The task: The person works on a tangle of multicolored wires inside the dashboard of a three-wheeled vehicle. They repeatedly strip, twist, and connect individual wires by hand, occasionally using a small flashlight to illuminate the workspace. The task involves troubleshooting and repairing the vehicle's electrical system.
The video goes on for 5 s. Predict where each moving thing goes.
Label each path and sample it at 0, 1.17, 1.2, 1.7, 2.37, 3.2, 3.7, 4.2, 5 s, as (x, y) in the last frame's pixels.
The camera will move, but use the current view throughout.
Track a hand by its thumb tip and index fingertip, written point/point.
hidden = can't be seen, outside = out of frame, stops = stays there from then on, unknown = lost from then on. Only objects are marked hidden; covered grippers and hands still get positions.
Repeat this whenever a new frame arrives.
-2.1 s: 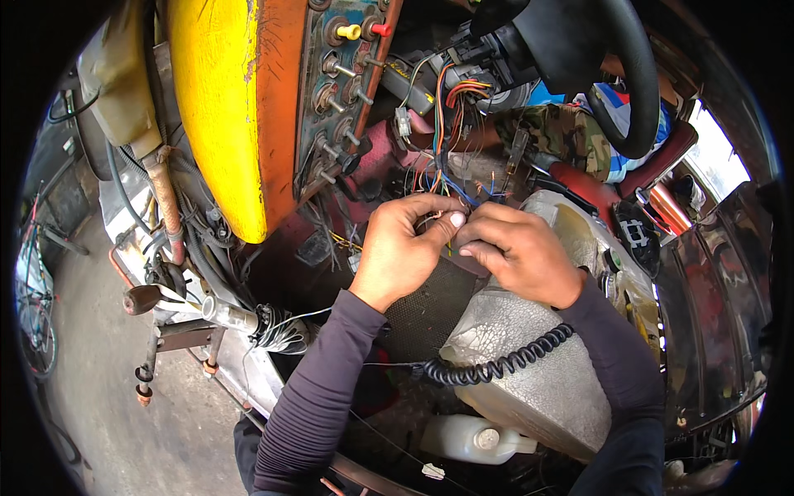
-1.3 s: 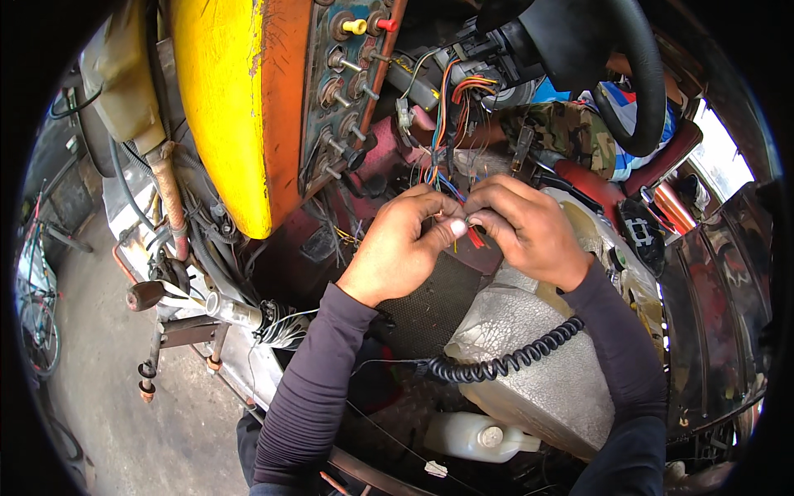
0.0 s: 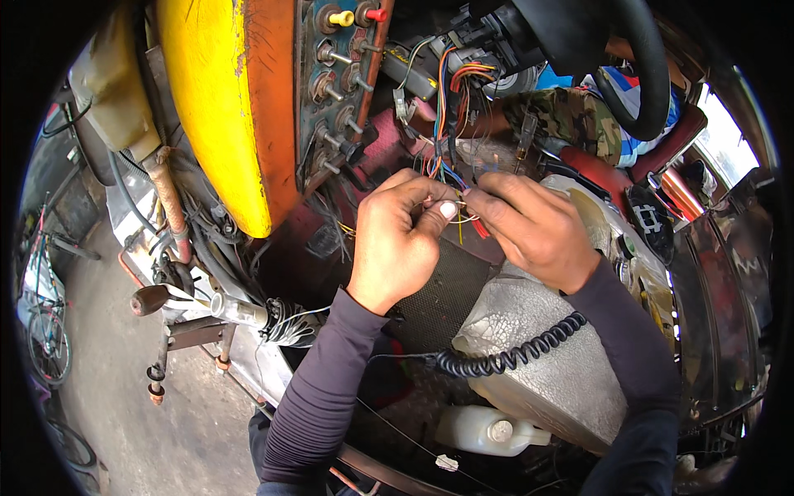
multicolored wire bundle: (448, 186) (429, 197) (431, 197) (451, 190) (462, 192) (449, 184) (450, 186) (445, 187) (443, 182)
test light probe with coiled black cord: (618, 267) (618, 267) (618, 267) (620, 270) (578, 275) outside (531, 246) (519, 246) (514, 251)
left hand: (442, 211)/(446, 201) (394, 195)/(401, 188) (396, 198)/(402, 190) (382, 223)/(392, 203) (431, 230)/(439, 205) (416, 216)/(413, 208) (408, 208)/(413, 205) (415, 210)/(418, 205) (415, 211)/(419, 205)
right hand: (481, 213)/(470, 187) (457, 215)/(453, 196) (458, 217)/(455, 199) (595, 248)/(617, 245) (552, 268)/(546, 239) outside (478, 222)/(464, 198) (472, 220)/(457, 196) (459, 243)/(447, 215)

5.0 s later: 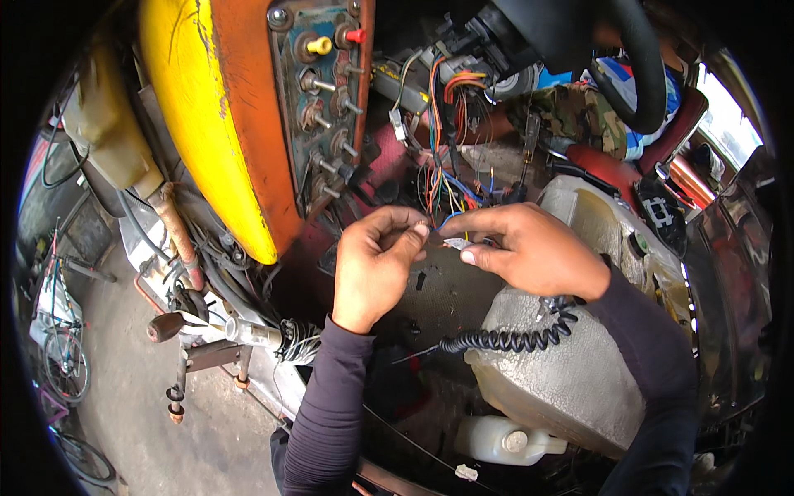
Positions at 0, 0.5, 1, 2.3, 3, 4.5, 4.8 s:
multicolored wire bundle: (444, 196) (450, 203) (445, 205) (444, 202) (445, 199) (449, 206) (455, 209)
test light probe with coiled black cord: (515, 265) (522, 25) (517, 274) (505, 275) (504, 273) (528, 265) (564, 247)
right hand: (465, 256)/(451, 229) outside (480, 241)/(470, 231) (464, 262)/(452, 243) (462, 263)/(447, 241) (495, 240)/(479, 222) (526, 220)/(513, 207)

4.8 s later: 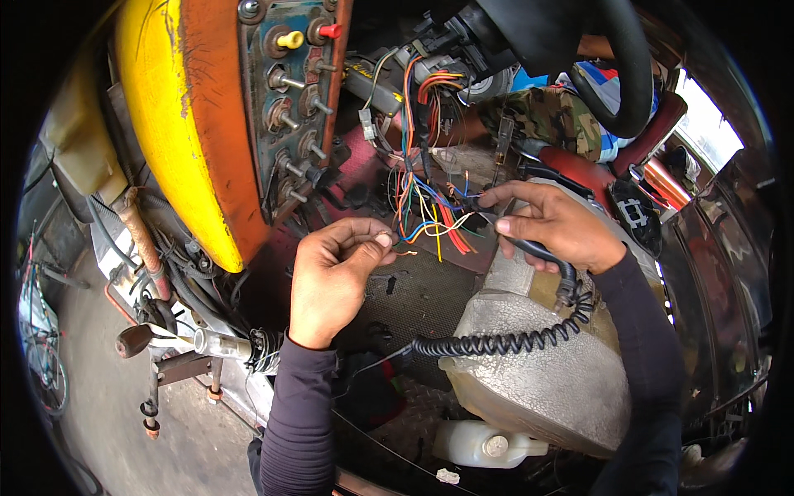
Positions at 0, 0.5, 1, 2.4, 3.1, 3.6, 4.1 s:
test light probe with coiled black cord: (541, 252) (532, 251) (587, 112) (483, 302) (486, 300) (549, 279) (604, 249)
right hand: (501, 224)/(486, 210) (492, 223)/(477, 216) (510, 105)/(526, 14) (441, 273)/(429, 262) (440, 265)/(430, 263) (505, 262)/(493, 254) (577, 223)/(584, 199)

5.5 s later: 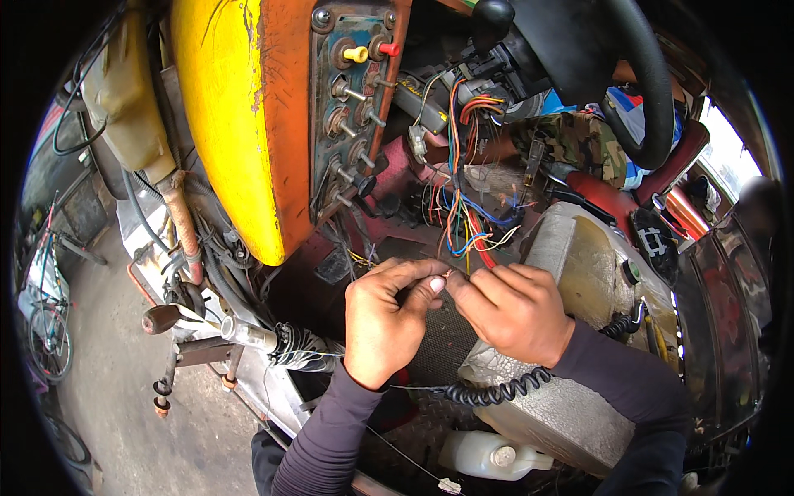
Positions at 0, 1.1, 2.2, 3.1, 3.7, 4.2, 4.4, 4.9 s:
test light probe with coiled black cord: (633, 317) (634, 290) (528, 324) (536, 312) (521, 323) (587, 308) (602, 285) (632, 282)
left hand: (436, 281)/(442, 268) (428, 282)/(425, 272) (448, 289)/(451, 279) (443, 282)/(444, 272) (447, 282)/(446, 271) (434, 273)/(432, 264) (427, 270)/(428, 258) (395, 258)/(406, 240)
right hand: (468, 302)/(467, 290) (618, 284)/(625, 244) (493, 328)/(472, 242) (499, 298)/(479, 230) (481, 313)/(452, 253) (560, 294)/(538, 238) (590, 272)/(580, 238) (615, 259)/(611, 229)

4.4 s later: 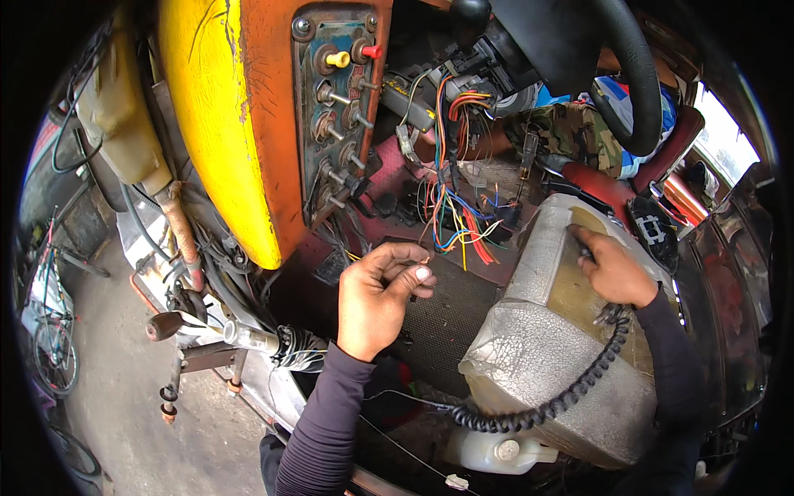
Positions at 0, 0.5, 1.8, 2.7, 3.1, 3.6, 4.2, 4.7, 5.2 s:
multicolored wire bundle: (455, 221) (451, 219) (435, 220) (436, 223) (432, 216) (429, 211) (431, 209) (432, 212) (449, 220)
test light probe with coiled black cord: (600, 275) (631, 271) (629, 301) (629, 301) (629, 301) (629, 301) (629, 301) (629, 301) (628, 277)
left hand: (423, 267)/(423, 255) (391, 257)/(401, 238) (393, 229)/(390, 229) (425, 257)/(425, 254) (421, 258)/(419, 256) (424, 254)/(423, 251) (422, 245)/(424, 246) (425, 252)/(426, 252) (416, 253)/(414, 238)
right hand: (588, 262)/(577, 229) (613, 248)/(608, 218) (462, 253)/(466, 251) (452, 279)/(446, 262) (453, 266)/(442, 245) (442, 260)/(444, 253) (444, 254)/(441, 242) (453, 260)/(440, 240) (617, 282)/(633, 273)

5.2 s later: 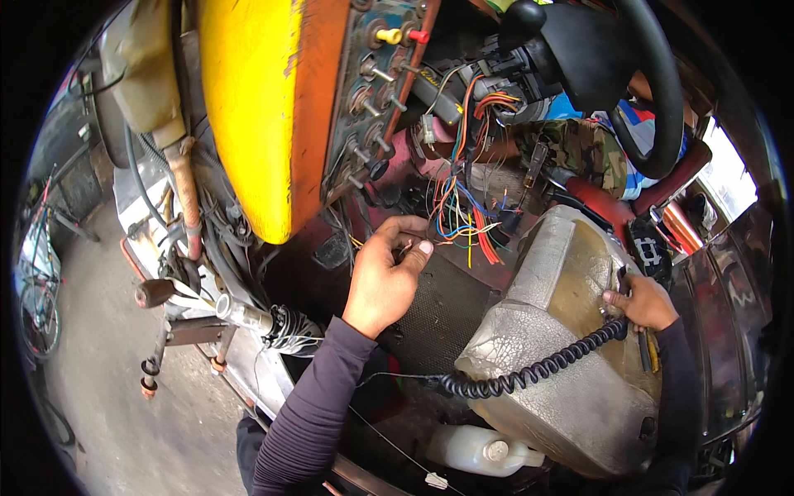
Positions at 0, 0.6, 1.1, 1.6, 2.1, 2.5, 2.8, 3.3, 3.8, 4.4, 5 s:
test light probe with coiled black cord: (623, 294) (574, 302) (521, 295) (519, 298) (525, 291) (518, 286) (517, 285) (578, 138) (555, 283) (526, 286) (525, 294)
left hand: (424, 245)/(422, 230) (436, 262)/(445, 231) (438, 255)/(447, 238) (437, 256)/(443, 241) (432, 256)/(440, 242) (434, 258)/(445, 243) (435, 259)/(447, 245) (433, 259)/(442, 246) stops
right hand: (612, 297)/(628, 290) (564, 293)/(558, 245) (485, 267)/(478, 240) (486, 270)/(476, 244) (492, 260)/(478, 226) (482, 254)/(473, 227) (481, 255)/(476, 230) (546, 151)/(522, 70) (510, 262)/(491, 234) (487, 253)/(473, 231) (487, 268)/(474, 242)

